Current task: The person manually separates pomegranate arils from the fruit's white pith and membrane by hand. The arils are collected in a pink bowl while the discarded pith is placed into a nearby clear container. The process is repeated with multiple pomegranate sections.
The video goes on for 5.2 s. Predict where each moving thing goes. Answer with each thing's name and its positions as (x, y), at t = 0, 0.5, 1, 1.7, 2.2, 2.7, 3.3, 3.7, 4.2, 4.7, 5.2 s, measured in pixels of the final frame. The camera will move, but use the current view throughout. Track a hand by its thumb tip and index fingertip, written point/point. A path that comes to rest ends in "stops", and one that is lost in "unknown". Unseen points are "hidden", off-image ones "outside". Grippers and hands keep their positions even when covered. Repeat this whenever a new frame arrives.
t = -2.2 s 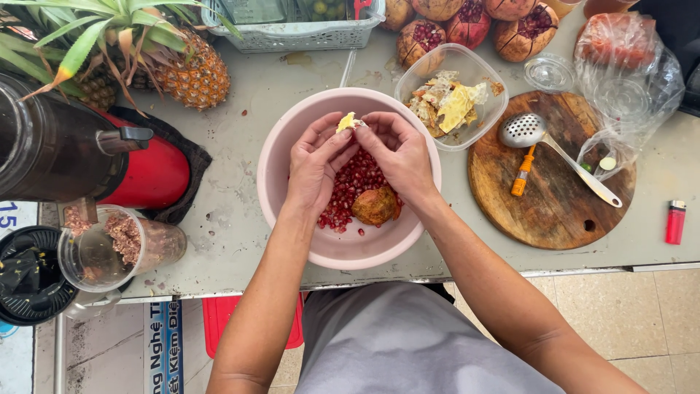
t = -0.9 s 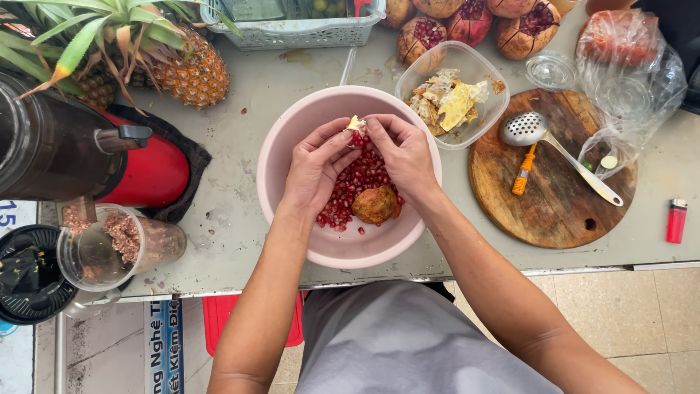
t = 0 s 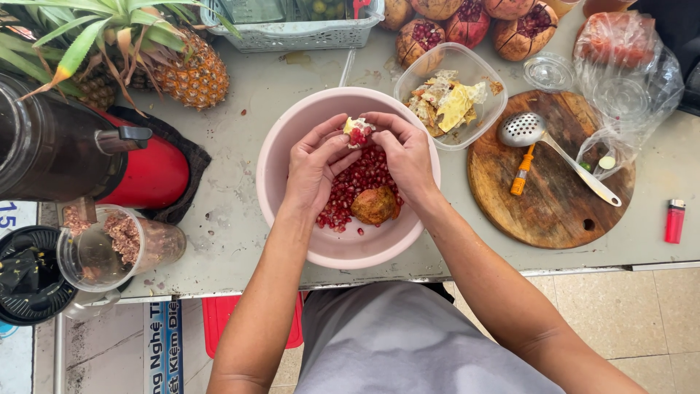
small white pomegranate pith piece: (357, 130) (351, 128) (350, 128) (352, 126) (354, 129) (350, 129) (413, 90) (473, 95) stops
large pomegranate section with red arils: (374, 205) (374, 205) (374, 205) (374, 205) (374, 205) (374, 205) (374, 205) (377, 207) (337, 152) (335, 145) (338, 145)
left hand: (343, 138)/(345, 117) (350, 140)/(347, 121) (337, 138)/(338, 113) (341, 131)/(342, 121) (345, 133)/(349, 116) (345, 130)/(342, 111) (350, 135)/(348, 114) (371, 226)/(379, 183) (323, 146)/(338, 144) (332, 133)/(345, 139) (336, 138)/(347, 137)
right hand: (375, 129)/(362, 118) (361, 131)/(360, 120) (381, 120)/(366, 114) (362, 131)/(360, 121) (369, 125)/(360, 125) (369, 127)/(361, 115) (420, 95)/(421, 78) (419, 108)/(416, 95) (372, 138)/(361, 128) (362, 145)/(358, 133) (375, 140)/(368, 130)

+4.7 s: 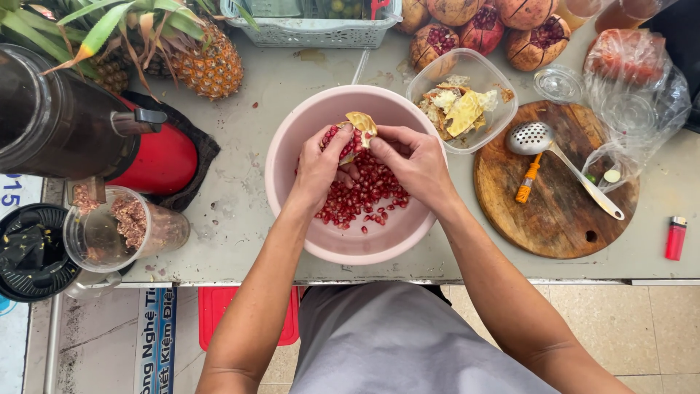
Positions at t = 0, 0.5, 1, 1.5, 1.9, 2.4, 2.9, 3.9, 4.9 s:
left hand: (346, 127)/(358, 134) (350, 132)/(360, 132) (354, 140)/(358, 136) (357, 142)/(360, 136) (344, 132)/(351, 130) (344, 135)/(350, 131) (354, 140)/(356, 128) (342, 127)/(351, 125) (363, 157)/(364, 135)
right hand: (376, 141)/(371, 129) (388, 136)/(381, 126) (377, 138)/(373, 128) (378, 137)/(379, 127) (386, 134)/(386, 127) (368, 144)/(367, 122) (374, 136)/(373, 115) (365, 139)/(372, 107) (385, 130)/(374, 111)

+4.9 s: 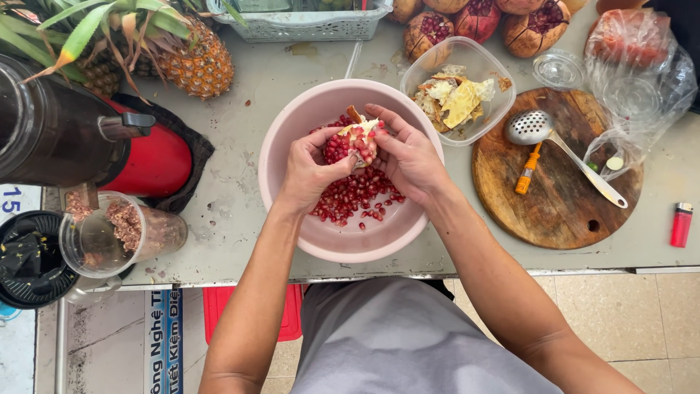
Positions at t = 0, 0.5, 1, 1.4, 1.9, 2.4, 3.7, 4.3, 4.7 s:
left hand: (355, 157)/(356, 134) (346, 148)/(340, 118) (352, 147)/(348, 126) (355, 150)/(345, 133) (357, 157)/(354, 142) (356, 159)/(351, 141) (327, 131)/(345, 128) (357, 156)/(350, 111) (359, 151)/(348, 113)
right hand: (377, 128)/(366, 109) (378, 137)/(380, 106) (370, 135)/(381, 109) (366, 135)/(365, 116) (363, 136)/(359, 118) (372, 131)/(362, 127) (366, 137)/(367, 136) (376, 127)/(369, 126) (368, 136)/(363, 123)

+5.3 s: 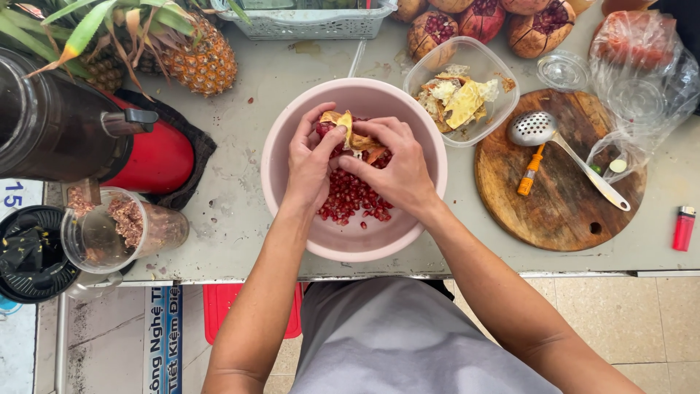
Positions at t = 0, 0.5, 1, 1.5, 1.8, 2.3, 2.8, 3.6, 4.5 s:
large pomegranate section with red arils: (346, 135) (339, 133) (342, 133) (352, 146) (353, 150) (357, 154) (349, 141) (342, 144) (345, 138)
yellow pomegranate rind piece: hidden hidden hidden hidden hidden hidden hidden (465, 78) (466, 107)
left hand: (340, 128)/(333, 101) (334, 126)/(332, 108) (342, 132)/(341, 110) (346, 143)/(347, 128) (348, 144)/(352, 134) (354, 152)/(357, 142) (345, 142)/(348, 124) (331, 135)/(350, 116) (329, 120)/(351, 133)
right hand: (350, 157)/(358, 125) (348, 155)/(350, 127) (361, 141)/(360, 132) (368, 135)/(362, 132) (365, 132)/(361, 129) (369, 127)/(361, 133) (357, 143)/(362, 127) (472, 75)/(477, 62) (359, 144)/(357, 135)

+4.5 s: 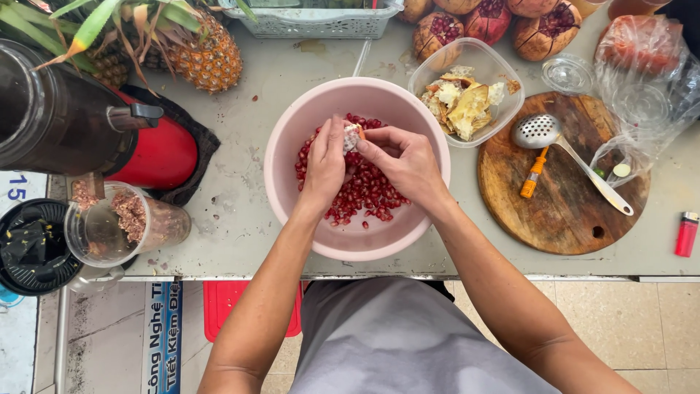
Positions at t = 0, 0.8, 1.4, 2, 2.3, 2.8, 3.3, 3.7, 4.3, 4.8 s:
large pomegranate section with red arils: (350, 138) (349, 143) (350, 140) (350, 139) (350, 139) (348, 135) (352, 133) (358, 138) (366, 145) (349, 153)
left hand: (334, 120)/(355, 133) (339, 118)/(352, 123) (334, 124)/(348, 122) (333, 121)/(348, 118) (331, 122)/(348, 122) (329, 117)/(346, 119) (337, 127)/(351, 112) (343, 132)/(356, 116) (351, 141)/(361, 121) (352, 139)/(355, 128)
right hand: (363, 144)/(361, 135) (369, 131)/(363, 129) (368, 138)/(360, 120) (367, 140)/(362, 122) (372, 135)/(362, 119) (378, 132)/(370, 122) (367, 139)/(367, 123) (370, 140)/(367, 125) (383, 125)/(386, 122) (368, 143)/(369, 130)

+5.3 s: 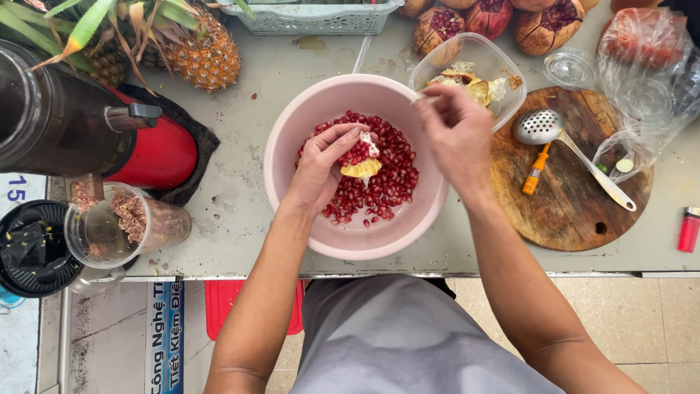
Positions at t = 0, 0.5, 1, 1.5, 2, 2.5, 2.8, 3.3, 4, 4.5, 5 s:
large pomegranate section with red arils: (359, 154) (363, 138) (362, 142) (362, 142) (350, 129) (355, 133) (354, 133) (360, 140) (350, 128) stops
left hand: (352, 134)/(364, 126) (358, 149)/(355, 120) (355, 146)/(356, 122) (350, 139)/(353, 121) (356, 141)/(357, 123) (358, 143)/(363, 135) (356, 141)/(361, 134) (343, 140)/(356, 128) (342, 134)/(350, 124) stops
right hand: (422, 106)/(423, 97) (370, 157)/(367, 125) (372, 135)/(369, 120) (378, 133)/(376, 116) (369, 138)/(368, 116) (379, 130)/(376, 119) (376, 134)/(375, 122) (388, 126)/(375, 131) (375, 139)/(375, 129) (385, 129)/(374, 132) (436, 104)/(431, 97)

